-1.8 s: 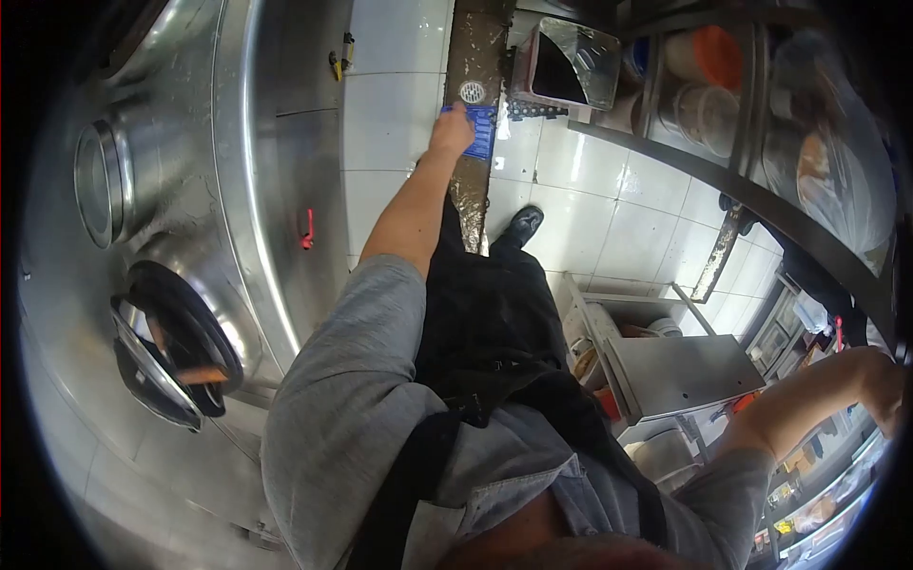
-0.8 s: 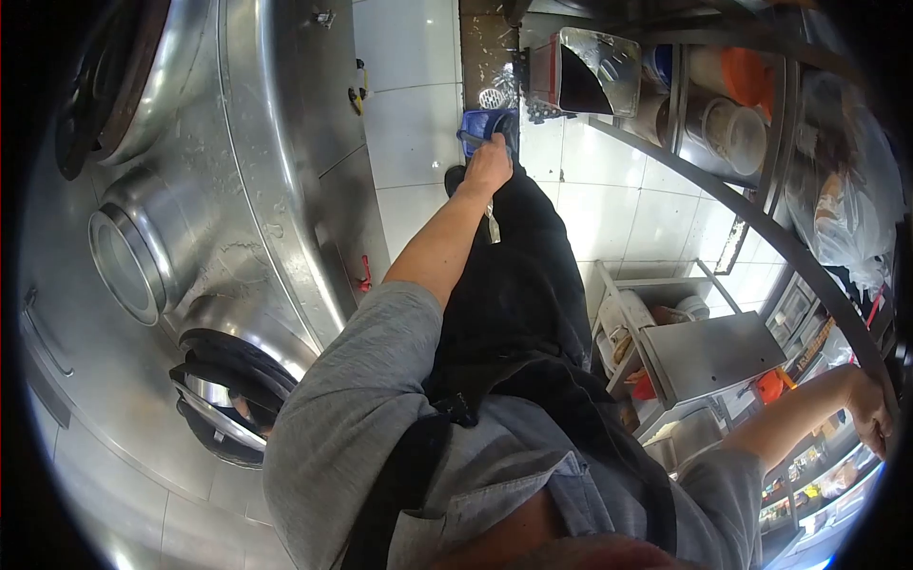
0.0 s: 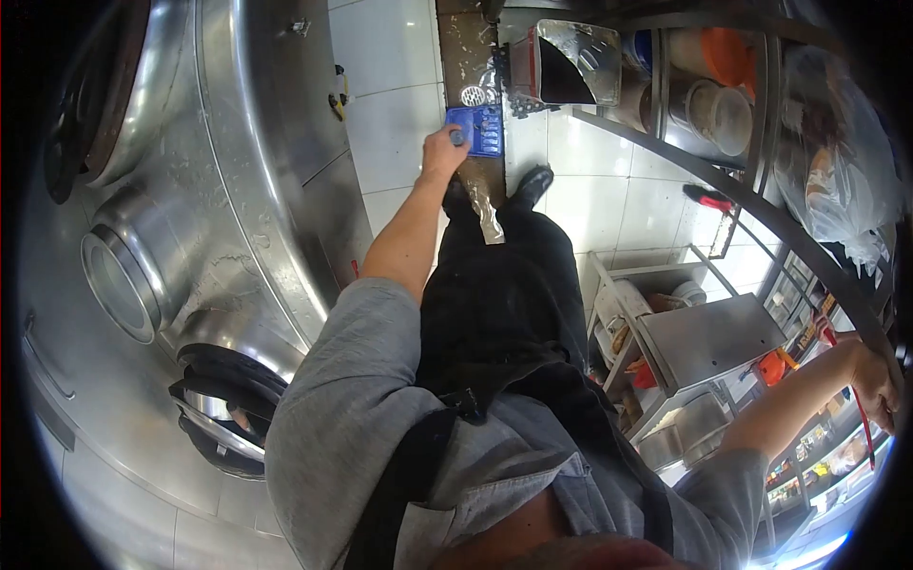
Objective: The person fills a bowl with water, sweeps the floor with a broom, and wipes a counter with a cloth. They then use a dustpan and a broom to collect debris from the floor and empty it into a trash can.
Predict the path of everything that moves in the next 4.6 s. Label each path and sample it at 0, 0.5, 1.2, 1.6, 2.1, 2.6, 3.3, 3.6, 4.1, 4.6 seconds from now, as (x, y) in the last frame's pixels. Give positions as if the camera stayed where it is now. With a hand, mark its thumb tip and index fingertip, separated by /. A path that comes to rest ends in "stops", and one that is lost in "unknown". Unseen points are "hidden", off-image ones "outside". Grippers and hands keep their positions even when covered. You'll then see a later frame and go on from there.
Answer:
blue long-handled dustpan: (476, 131) (468, 128) (522, 148) (530, 158) (511, 150) (476, 159) (408, 159) stops
red broom: (787, 282) (787, 282) (787, 282) (787, 282) (777, 342) (662, 459) (568, 464) (626, 424) (554, 119) (558, 299)
left hand: (466, 142)/(458, 129) (450, 147)/(443, 132) (471, 162)/(441, 141) (471, 218)/(437, 200) (473, 149)/(447, 137) (399, 225)/(390, 222) (446, 242)/(420, 234) (628, 257)/(610, 235) (570, 57)/(537, 52) (569, 186)/(545, 191)

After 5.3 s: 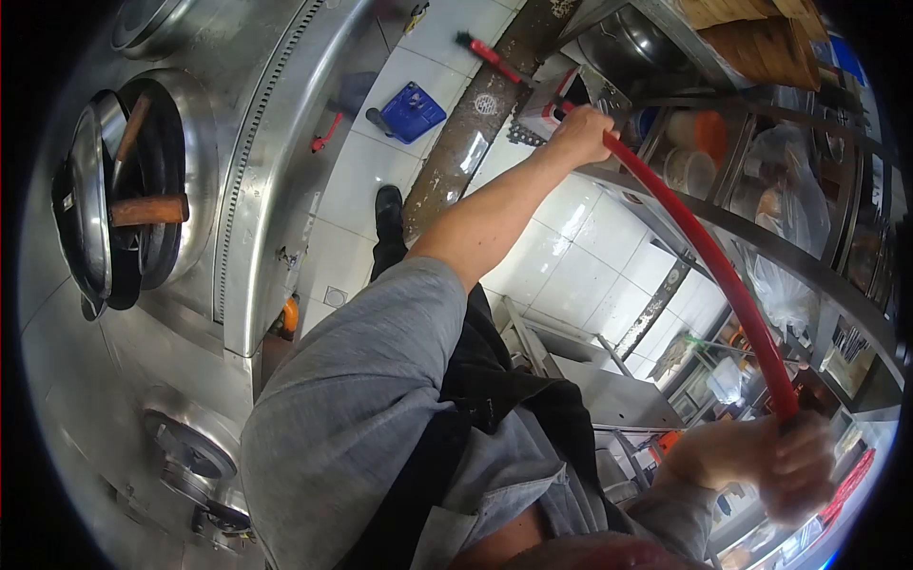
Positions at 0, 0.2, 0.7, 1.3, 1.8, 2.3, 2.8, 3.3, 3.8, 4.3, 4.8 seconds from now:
blue long-handled dustpan: (411, 113) (411, 113) (411, 113) (431, 135) (454, 168) (452, 170) (454, 171) (450, 168) (453, 166) (475, 130) (474, 144)
red broom: (649, 180) (642, 217) (617, 137) (603, 129) (593, 169) (615, 200) (583, 189) (600, 142) (607, 230) (661, 354) (682, 357)
left hand: (620, 140)/(605, 142) (611, 173)/(597, 175) (430, 136)/(408, 138) (392, 152)/(385, 149) (428, 171)/(418, 172) (434, 171)/(425, 173) (435, 170)/(426, 170) (427, 175)/(418, 171) (419, 179)/(414, 174) (411, 149)/(410, 136) (394, 159)/(390, 142)
right hand: (804, 507)/(787, 505) (799, 536)/(793, 521) (829, 310)/(792, 287) (741, 213)/(713, 230) (732, 269)/(695, 277) (791, 316)/(762, 326) (763, 286)/(723, 291) (747, 244)/(706, 253) (798, 382)/(763, 384) (753, 519)/(731, 504) (746, 401)/(725, 404)

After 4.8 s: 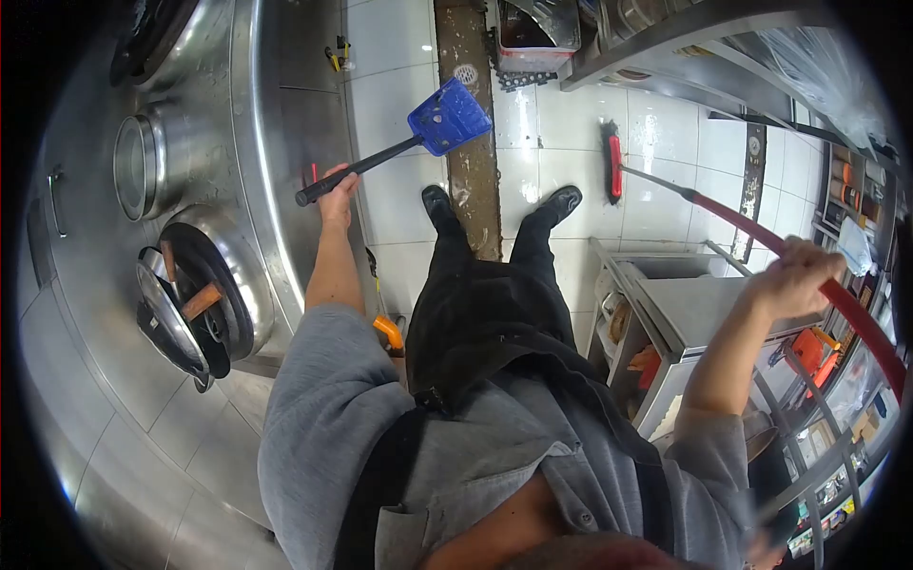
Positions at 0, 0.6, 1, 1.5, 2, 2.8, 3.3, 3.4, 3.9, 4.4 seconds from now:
blue long-handled dustpan: (449, 117) (431, 153) (433, 152) (460, 133) (469, 91) (689, 200) (797, 223) (811, 219) (844, 223) (866, 213)
red broom: (742, 224) (494, 137) (441, 146) (697, 251) (763, 261) (840, 343) (876, 315) (875, 319) (873, 375) (896, 334)
left hand: (356, 175)/(346, 165) (415, 165)/(411, 157) (426, 157)/(424, 148) (407, 156)/(403, 147) (354, 138)/(345, 127) (598, 158)/(591, 136) (779, 161)/(778, 147) (798, 162)/(798, 149) (839, 181)/(839, 171) (860, 189)/(858, 181)
right hand: (841, 258)/(811, 273) (558, 108)/(572, 152) (490, 100)/(524, 165) unknown

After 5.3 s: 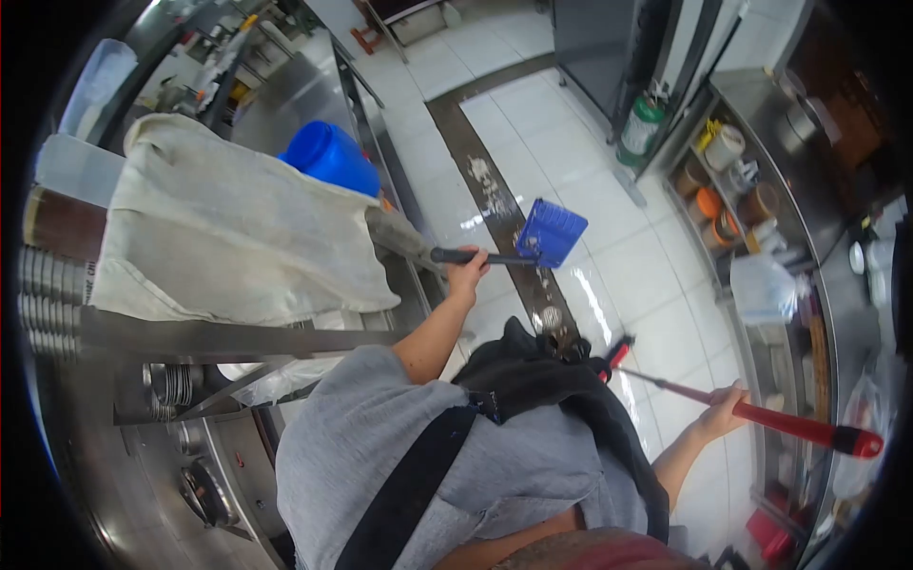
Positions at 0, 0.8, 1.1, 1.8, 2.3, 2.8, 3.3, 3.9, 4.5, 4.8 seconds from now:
blue long-handled dustpan: (551, 234) (458, 128) (432, 84) (393, 34) (374, 9) (344, 2) (310, 19) (281, 37) (258, 62) (252, 56)
red broom: (735, 408) (611, 50) (546, 8) outside outside outside outside outside (273, 20) (272, 15)
left hand: (485, 252)/(478, 250) (436, 156)/(430, 159) (413, 108)/(408, 111) (376, 51)/(373, 55) (360, 23)/(358, 26) (339, 11)/(337, 14) (310, 24)/(309, 27) (280, 41)/(279, 44) (260, 63)/(259, 64) (248, 62)/(247, 64)
right hand: (740, 381)/(728, 401) (590, 51)/(600, 61) outside/(545, 8) outside outside outside outside outside (268, 17)/(269, 17) (271, 13)/(272, 14)

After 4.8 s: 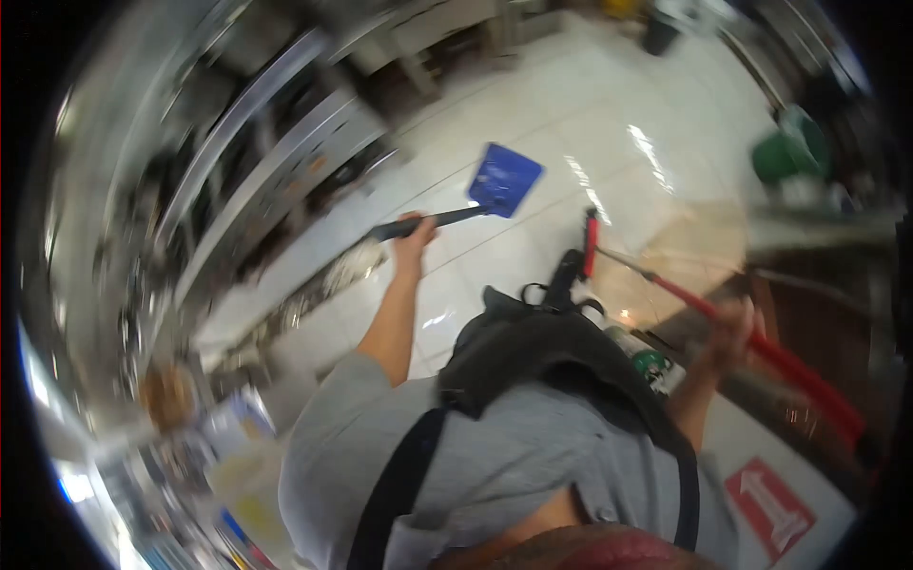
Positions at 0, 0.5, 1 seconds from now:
blue long-handled dustpan: (505, 180) (631, 74) (734, 40)
red broom: (720, 319) (824, 163) (820, 174)
left hand: (431, 221)/(421, 217) (573, 81)/(564, 78) (684, 8)/(680, 5)
right hand: (743, 305)/(738, 309) (814, 139)/(813, 151) (830, 171)/(825, 174)

